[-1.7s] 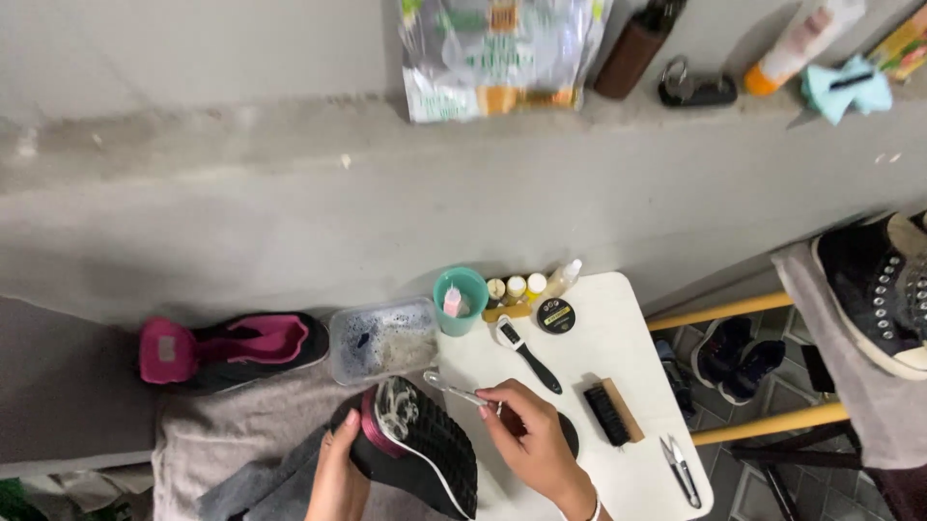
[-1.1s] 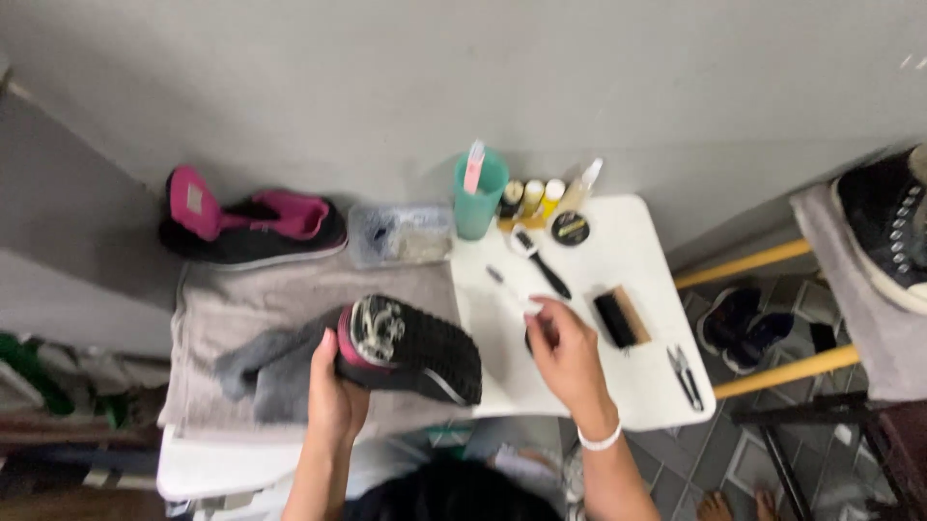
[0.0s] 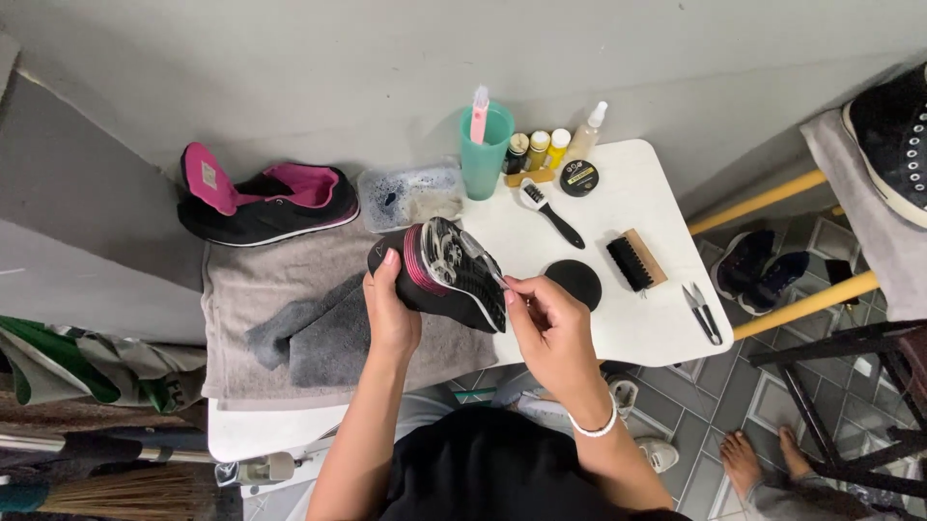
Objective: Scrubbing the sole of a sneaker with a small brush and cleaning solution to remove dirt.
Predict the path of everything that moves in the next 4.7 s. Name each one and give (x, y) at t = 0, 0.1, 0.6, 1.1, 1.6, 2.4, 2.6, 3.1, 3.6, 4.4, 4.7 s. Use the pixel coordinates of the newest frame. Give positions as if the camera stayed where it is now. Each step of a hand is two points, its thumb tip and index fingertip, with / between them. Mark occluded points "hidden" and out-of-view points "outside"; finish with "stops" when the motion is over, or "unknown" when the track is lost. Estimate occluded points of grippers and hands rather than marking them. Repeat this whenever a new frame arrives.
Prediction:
black and pink sneaker: (439, 278) (443, 277) (457, 287) (465, 307) (462, 304) (448, 290) (445, 287) (450, 290) (446, 296) stops
clear gray toothbrush: (500, 278) (497, 276) (495, 266) (502, 267) (521, 241) (484, 247) (478, 255) (476, 266) (493, 257) (482, 259) (486, 266)
left hand: (392, 249)/(415, 249) (398, 245)/(422, 249) (408, 221)/(435, 229) (424, 202)/(449, 235) (412, 199)/(441, 230) (403, 217)/(406, 252) (400, 210)/(420, 241) (402, 213)/(419, 242) (397, 213)/(422, 237) (392, 210)/(416, 233) (391, 214)/(413, 235)
right hand: (512, 297)/(500, 291) (507, 296)/(499, 293) (506, 280)/(504, 292) (517, 270)/(517, 289) (536, 254)/(529, 260) (497, 262)/(490, 270) (490, 268)/(485, 279) (489, 278)/(488, 289) (509, 267)/(504, 272) (501, 265)/(501, 284) (507, 271)/(507, 288)

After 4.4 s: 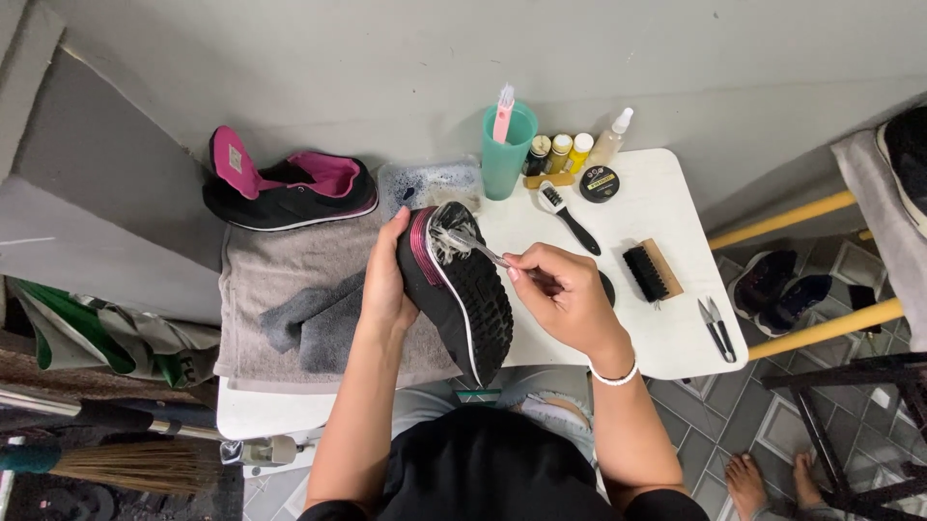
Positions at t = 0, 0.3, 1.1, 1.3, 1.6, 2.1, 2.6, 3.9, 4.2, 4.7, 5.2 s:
black and pink sneaker: (456, 289) (455, 292) (436, 272) (435, 270) (437, 270) (436, 271) (436, 270) (441, 269) (429, 280) (404, 303) (411, 300)
clear gray toothbrush: (497, 258) (500, 264) (493, 266) (486, 268) (483, 268) (486, 273) (494, 269) (493, 261) (502, 234) (483, 231) (487, 237)
left hand: (411, 204)/(432, 228) (409, 207)/(429, 229) (381, 226)/(398, 249) (384, 229)/(402, 247) (384, 232)/(404, 251) (383, 233)/(402, 249) (381, 225)/(399, 247) (388, 226)/(407, 243) (360, 242)/(385, 247) (315, 278)/(339, 271) (327, 265)/(354, 261)
right hand: (515, 265)/(514, 284) (521, 271)/(519, 288) (508, 285)/(499, 278) (500, 288)/(491, 289) (494, 289)/(487, 295) (498, 293)/(489, 297) (508, 287)/(499, 289) (503, 280)/(494, 280) (513, 253)/(506, 248) (489, 242)/(484, 234) (495, 252)/(492, 246)

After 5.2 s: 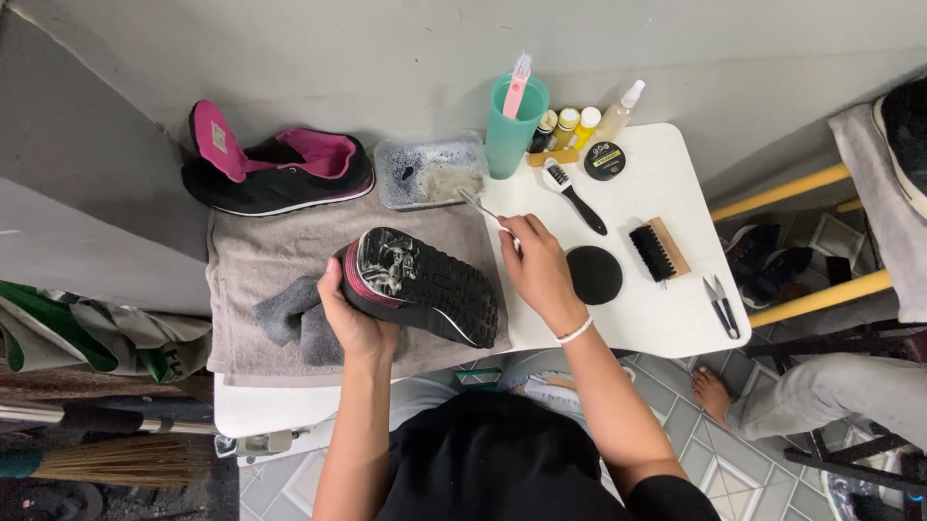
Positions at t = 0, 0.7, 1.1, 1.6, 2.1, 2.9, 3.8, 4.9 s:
black and pink sneaker: (420, 287) (440, 269) (451, 268) (458, 267) (463, 268) (458, 267) stops
clear gray toothbrush: (495, 217) (493, 252) (489, 255) (488, 240) (499, 237) (506, 245) (489, 253) (499, 265)
left hand: (329, 252)/(358, 247) (358, 223)/(390, 226) (379, 201)/(411, 211) (397, 195)/(425, 208) (399, 188)/(430, 206) (393, 193)/(424, 205) (397, 195)/(423, 209) (391, 198)/(417, 209)
right hand: (504, 233)/(500, 226) (505, 264)/(500, 258) (501, 264)/(498, 273) (500, 243)/(499, 252) (513, 242)/(510, 252) (523, 252)/(520, 264) (505, 267)/(503, 272) (513, 275)/(513, 277)

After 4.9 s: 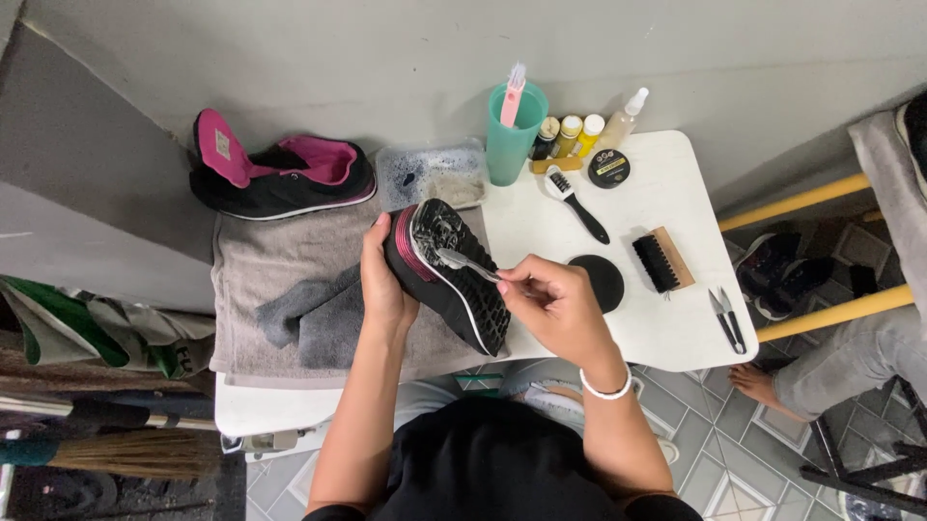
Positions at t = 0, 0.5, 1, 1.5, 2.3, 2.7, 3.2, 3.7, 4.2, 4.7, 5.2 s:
clear gray toothbrush: (490, 275) (501, 274) (492, 287) (500, 273) (499, 270) (504, 270) (512, 253) (499, 262) (501, 260) (508, 260) (490, 259)
right hand: (503, 286)/(503, 288) (518, 286)/(511, 291) (504, 299)/(503, 305) (514, 288)/(508, 287) (511, 284)/(508, 287) (518, 284)/(513, 287) (524, 269)/(518, 270) (512, 279)/(504, 283) (513, 276)/(506, 280) (523, 276)/(518, 277) (505, 274)/(499, 277)

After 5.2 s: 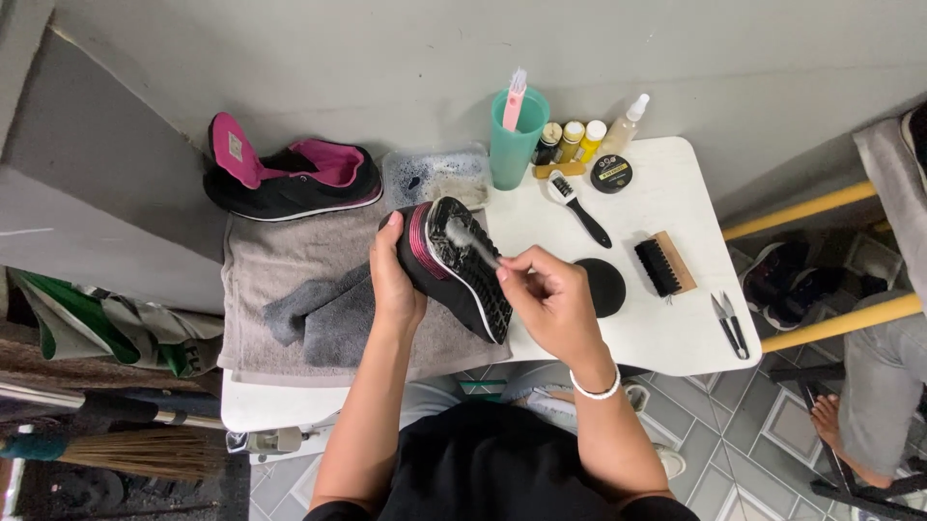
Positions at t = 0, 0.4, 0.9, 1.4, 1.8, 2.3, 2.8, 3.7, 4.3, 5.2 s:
black and pink sneaker: (452, 269) (452, 268) (460, 276) (461, 268) (461, 275) (459, 274) (457, 272) (464, 286) (464, 283) (458, 275)
clear gray toothbrush: (491, 258) (491, 263) (497, 241) (520, 251) (550, 290) (546, 289) (543, 286) (513, 296) (527, 282) (520, 292)
left hand: (397, 207)/(414, 225) (400, 204)/(420, 221) (409, 213)/(429, 230) (421, 209)/(434, 236) (420, 228)/(443, 248) (415, 228)/(423, 258) (411, 227)/(432, 247) (429, 235)/(445, 268) (428, 226)/(446, 264) (421, 228)/(413, 267)
right hand: (505, 272)/(499, 276) (507, 276)/(505, 281) (515, 246)/(510, 254) (539, 264)/(531, 258) (564, 305)/(566, 307) (557, 302)/(560, 299) (553, 298)/(556, 296) (528, 303)/(527, 310) (541, 287)/(538, 292) (533, 305)/(536, 303)

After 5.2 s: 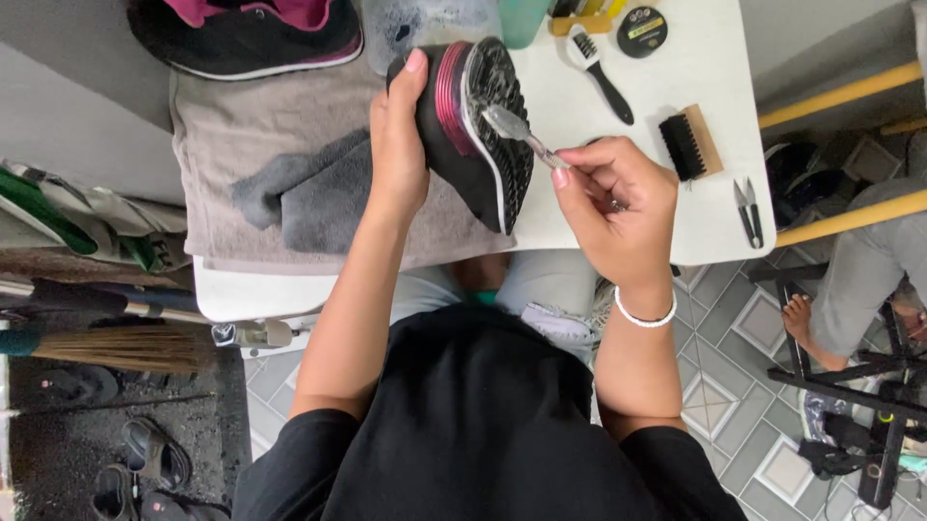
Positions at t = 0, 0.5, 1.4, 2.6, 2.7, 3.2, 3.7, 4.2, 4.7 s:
clear gray toothbrush: (546, 152) (548, 155) (498, 113) (510, 90) (501, 102) (505, 77) (509, 108) (506, 129) (509, 120)
left hand: (423, 61)/(412, 120) (419, 69)/(412, 125) (405, 51)/(439, 91) (384, 47)/(426, 70) (382, 47)/(423, 68) (388, 51)/(429, 69) (388, 51)/(425, 67) stops
right hand: (561, 168)/(565, 166) (560, 172)/(563, 173) (516, 121)/(510, 121) (524, 100)/(519, 112) (512, 107)/(510, 120) (522, 82)/(517, 97) (521, 115)/(519, 131) (512, 140)/(518, 146) (512, 130)/(514, 133)

